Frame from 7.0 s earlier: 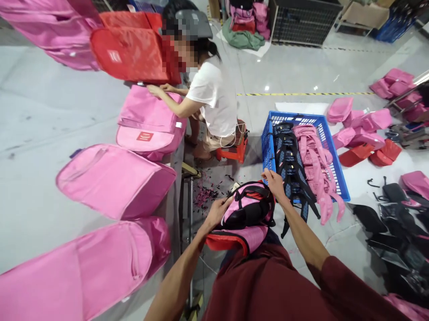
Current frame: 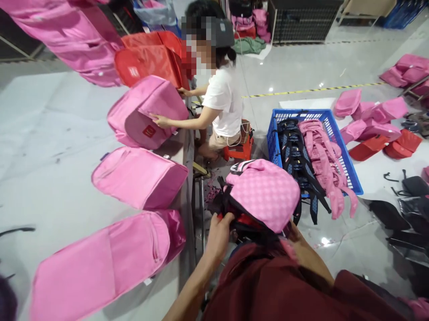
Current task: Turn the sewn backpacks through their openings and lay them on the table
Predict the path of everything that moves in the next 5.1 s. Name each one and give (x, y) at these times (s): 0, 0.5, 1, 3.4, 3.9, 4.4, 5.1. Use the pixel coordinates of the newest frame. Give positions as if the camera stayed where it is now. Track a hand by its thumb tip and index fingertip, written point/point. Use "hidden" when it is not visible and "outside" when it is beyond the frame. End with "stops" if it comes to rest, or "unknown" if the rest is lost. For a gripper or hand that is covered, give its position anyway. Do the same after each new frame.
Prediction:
pink checkered shark backpack with red lining: (260, 201) (256, 206) (249, 192) (326, 183) stops
long pink inside-out backpack: (107, 263) (107, 263) (107, 263) (107, 263) (69, 318) outside outside
left hand: (232, 216)/(230, 216) (238, 220)/(239, 216) unknown

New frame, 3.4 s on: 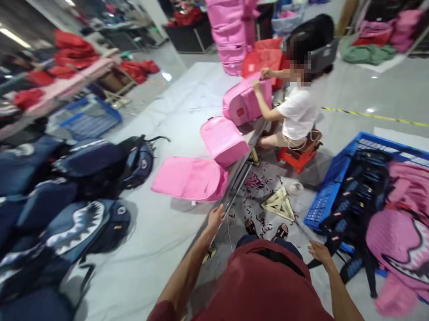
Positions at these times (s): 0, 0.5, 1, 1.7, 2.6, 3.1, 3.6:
long pink inside-out backpack: (190, 179) (169, 186) (144, 216) (117, 224) (118, 230) (117, 238) (163, 205)
left hand: (224, 203)/(222, 205) (200, 196)/(199, 197) (174, 223)/(187, 238) (144, 230)/(151, 238) (140, 228)/(142, 229) (193, 238)/(197, 236) (211, 220)/(215, 217)

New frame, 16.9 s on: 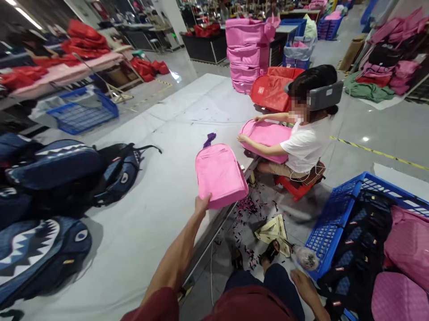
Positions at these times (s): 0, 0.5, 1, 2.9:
pink inside-out backpack: (221, 175) (205, 244) (160, 228) (171, 251)
left hand: (212, 193)/(209, 195) (183, 277)/(184, 267) (137, 257)/(115, 245) (178, 296)/(189, 291)
right hand: (290, 270)/(290, 273) (225, 225)/(231, 229) unknown

